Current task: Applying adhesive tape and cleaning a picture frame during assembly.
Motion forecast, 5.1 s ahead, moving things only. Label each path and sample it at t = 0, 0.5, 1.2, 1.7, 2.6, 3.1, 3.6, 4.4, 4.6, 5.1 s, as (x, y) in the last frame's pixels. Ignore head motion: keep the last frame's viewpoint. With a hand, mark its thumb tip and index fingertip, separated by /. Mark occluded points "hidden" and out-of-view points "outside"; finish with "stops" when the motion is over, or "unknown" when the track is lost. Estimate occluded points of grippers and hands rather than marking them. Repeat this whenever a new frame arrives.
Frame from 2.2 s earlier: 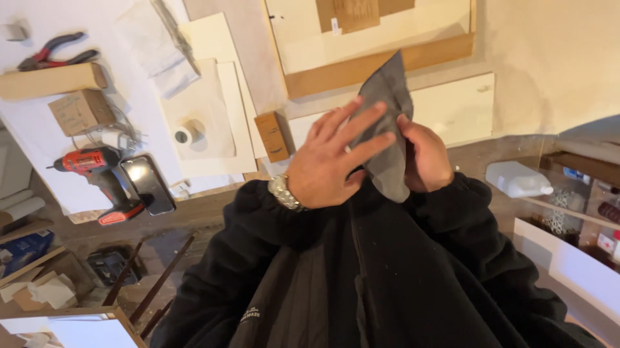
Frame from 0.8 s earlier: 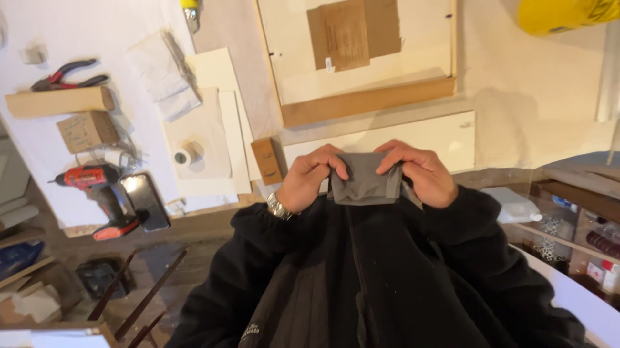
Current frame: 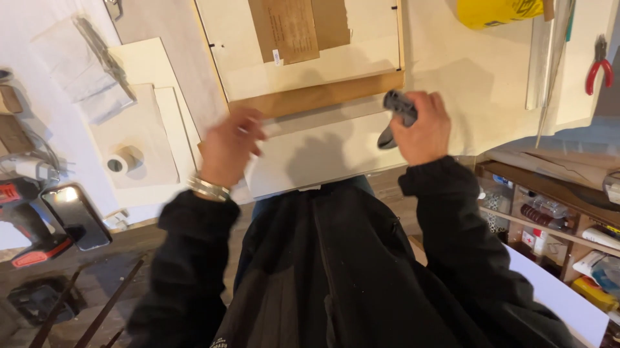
grey cloth: (397, 114) (390, 104) (233, 138) (309, 120) (351, 109) (359, 87) (339, 95) (256, 110) (343, 87) (302, 103)
left hand: (251, 130)/(263, 119) (202, 68)/(203, 89) (213, 66)/(215, 80) (217, 66)/(215, 77) (205, 61)/(205, 83) (202, 58)/(199, 79) stops
right hand: (396, 115)/(406, 98) (389, 105)/(396, 87) (244, 138)/(234, 123) (310, 126)/(307, 108) (341, 109)/(344, 94) (350, 89)/(353, 76) (360, 86)/(362, 68) (269, 112)/(274, 92) (324, 86)/(328, 76) (294, 104)/(295, 92)

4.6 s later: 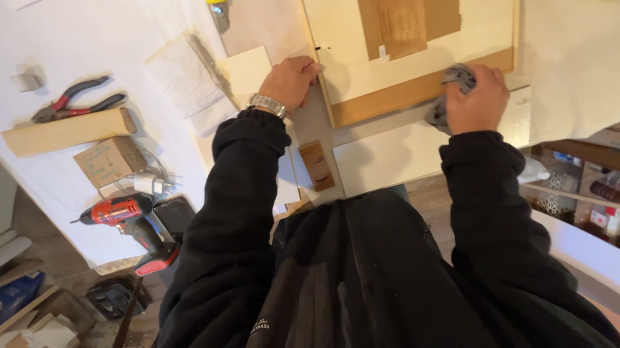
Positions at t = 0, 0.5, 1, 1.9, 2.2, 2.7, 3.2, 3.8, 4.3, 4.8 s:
grey cloth: (453, 87) (413, 105) (388, 114) (395, 97) (389, 97) (386, 101) (387, 96) (391, 98) (411, 104) (479, 103)
left hand: (317, 62)/(311, 85) (318, 63)/(311, 85) (316, 62)/(310, 84) (314, 64)/(307, 84) (313, 65)/(305, 86) (313, 63)/(306, 84) (313, 63)/(308, 84) (312, 63)/(307, 82) (318, 67)/(312, 86) (339, 181)/(300, 158)
right hand: (431, 86)/(436, 77) (402, 107)/(403, 95) (378, 116)/(377, 100) (391, 105)/(399, 84) (373, 101)/(398, 85) (369, 105)/(393, 88) (370, 100)/(394, 86) (380, 103)/(392, 91) (423, 126)/(406, 108) (581, 98)/(616, 64)

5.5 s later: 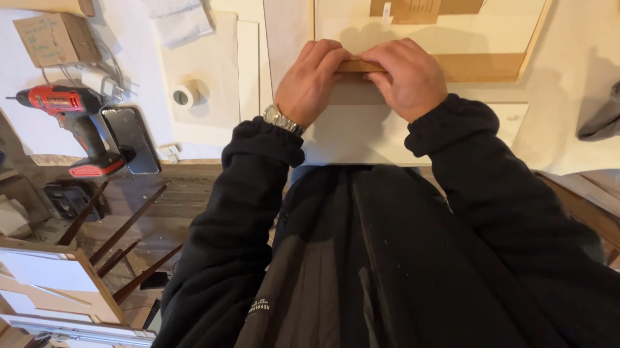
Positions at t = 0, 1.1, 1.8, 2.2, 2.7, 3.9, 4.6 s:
small wooden block: (356, 67) (339, 67) (361, 65) (410, 71) (479, 78) (560, 83) (545, 102)
left hand: (338, 75)/(346, 53) (326, 77)/(347, 62) (359, 79)/(352, 58) (394, 78)/(392, 65) (438, 84)/(452, 68) (503, 86)/(518, 69) (497, 88)/(508, 79)
right hand: (372, 75)/(367, 57) (367, 73)/(367, 60) (472, 93)/(522, 71) (474, 94)/(530, 48) (486, 100)/(552, 49) (524, 98)/(563, 61) (540, 87)/(539, 78)

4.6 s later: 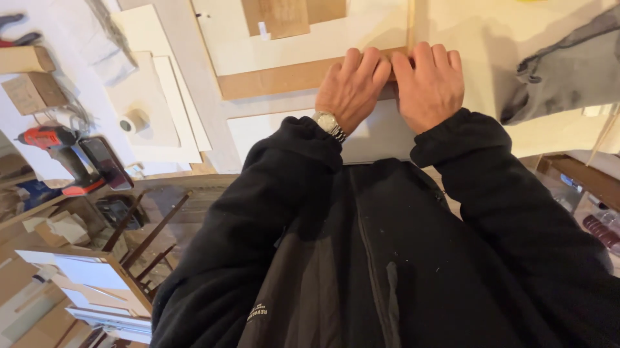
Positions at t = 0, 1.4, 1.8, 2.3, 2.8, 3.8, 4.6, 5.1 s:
grey cloth: (564, 73) (564, 73) (564, 73) (564, 73) (564, 73) (564, 73) (603, 62) (404, 56)
small wooden block: (389, 89) (261, 92) (282, 47) (403, 73) (314, 86) (404, 75) (530, 28) (530, 28)
left hand: (371, 76)/(376, 66) (233, 86)/(230, 81) (196, 90)/(152, 53) (204, 107)/(205, 103) (213, 92)/(218, 93) (218, 94)/(220, 96) (220, 94)/(219, 94) (217, 90)/(218, 90)
right hand: (405, 70)/(400, 61) (249, 81)/(246, 73) (276, 64)/(272, 42) (378, 100)/(397, 61) (303, 106)/(282, 79) (397, 101)/(385, 72) (570, 105)/(599, 88) (399, 80)/(410, 68)

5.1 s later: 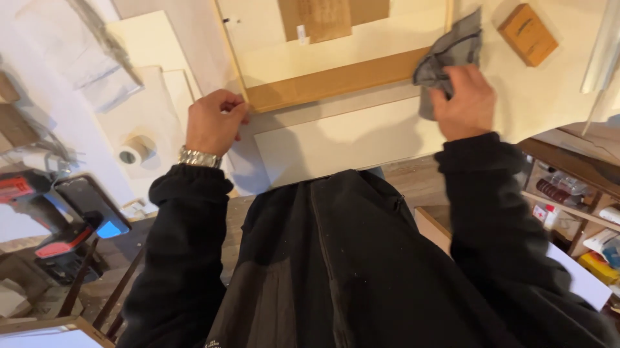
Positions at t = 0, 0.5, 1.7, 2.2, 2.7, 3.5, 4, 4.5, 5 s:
grey cloth: (449, 60) (441, 60) (440, 52) (567, 58) stops
wooden picture frame: (335, 12) (335, 12) (335, 12) (335, 12) outside outside outside stops
left hand: (244, 105)/(243, 105) (249, 101)/(248, 103) (240, 95)/(236, 102) outside outside (254, 49)/(237, 38) (282, 115)/(270, 93) (278, 113)/(269, 92) (330, 155)/(312, 120)
right hand: (435, 83)/(446, 72) (436, 85)/(442, 78) (422, 96)/(432, 85) (439, 122)/(437, 109) (367, 85)/(367, 84) outside unknown

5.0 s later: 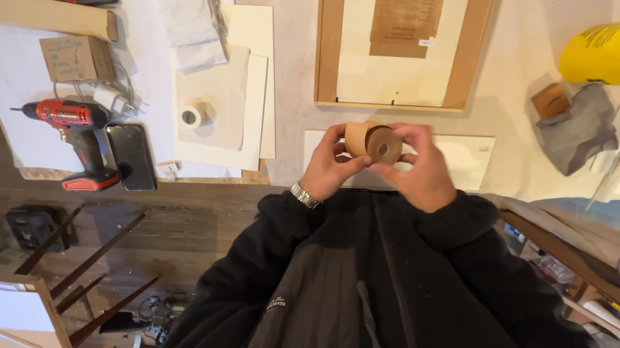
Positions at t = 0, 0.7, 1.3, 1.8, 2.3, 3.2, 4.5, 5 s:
grey cloth: (579, 130) (579, 130) (580, 118) (582, 126) (534, 127) (436, 52) (409, 35) (354, 46)
roll of brown paper tape: (376, 143) (364, 153) (299, 132) (313, 119) stops
left hand: (367, 160)/(355, 127) (340, 161)/(344, 123) (281, 127)/(292, 108) (305, 120)/(305, 98) (313, 83)/(308, 70) (368, 56)/(358, 54) (330, 66)/(333, 62) unknown
right hand: (375, 166)/(396, 132) (393, 164)/(402, 134) (555, 124)/(588, 110) (594, 136)/(616, 115) (531, 151)/(533, 118) (466, 52)/(449, 21) (401, 48)/(407, 25) (384, 49)/(375, 42)

